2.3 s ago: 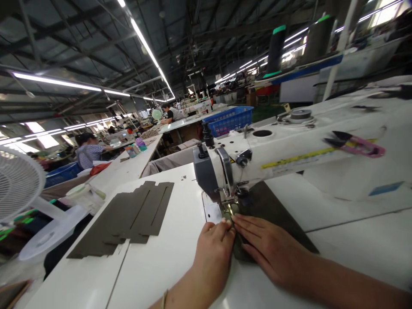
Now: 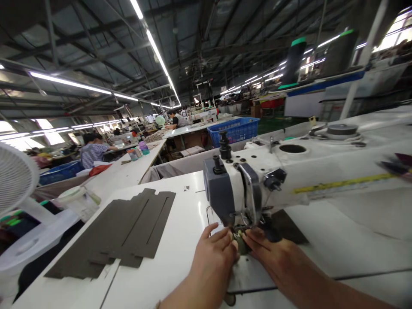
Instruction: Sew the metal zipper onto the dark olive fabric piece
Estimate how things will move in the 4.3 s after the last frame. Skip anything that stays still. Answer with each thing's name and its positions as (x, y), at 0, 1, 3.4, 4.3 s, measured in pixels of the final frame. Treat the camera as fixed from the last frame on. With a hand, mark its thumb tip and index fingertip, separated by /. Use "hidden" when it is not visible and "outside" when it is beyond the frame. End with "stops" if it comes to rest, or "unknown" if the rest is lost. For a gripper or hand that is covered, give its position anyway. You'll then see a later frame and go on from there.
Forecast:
dark olive fabric piece with metal zipper: (274, 229) (270, 227) (297, 274) (308, 291)
left hand: (240, 249)/(239, 249) (234, 244)/(235, 250) (230, 254)/(238, 249) (237, 250)/(242, 259)
right hand: (264, 245)/(241, 242) (254, 242)/(242, 245) (280, 211)/(283, 223) (255, 247)/(243, 247)

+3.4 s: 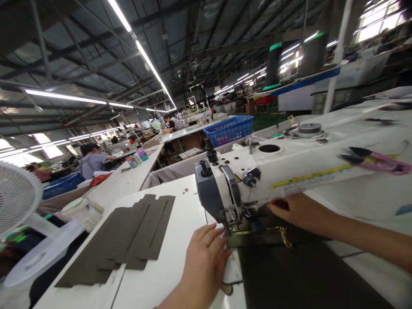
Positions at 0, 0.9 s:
dark olive fabric piece with metal zipper: (285, 262) (296, 276)
left hand: (225, 249)/(233, 244) (233, 245)/(238, 253)
right hand: (268, 205)/(272, 216) (249, 241)/(238, 242)

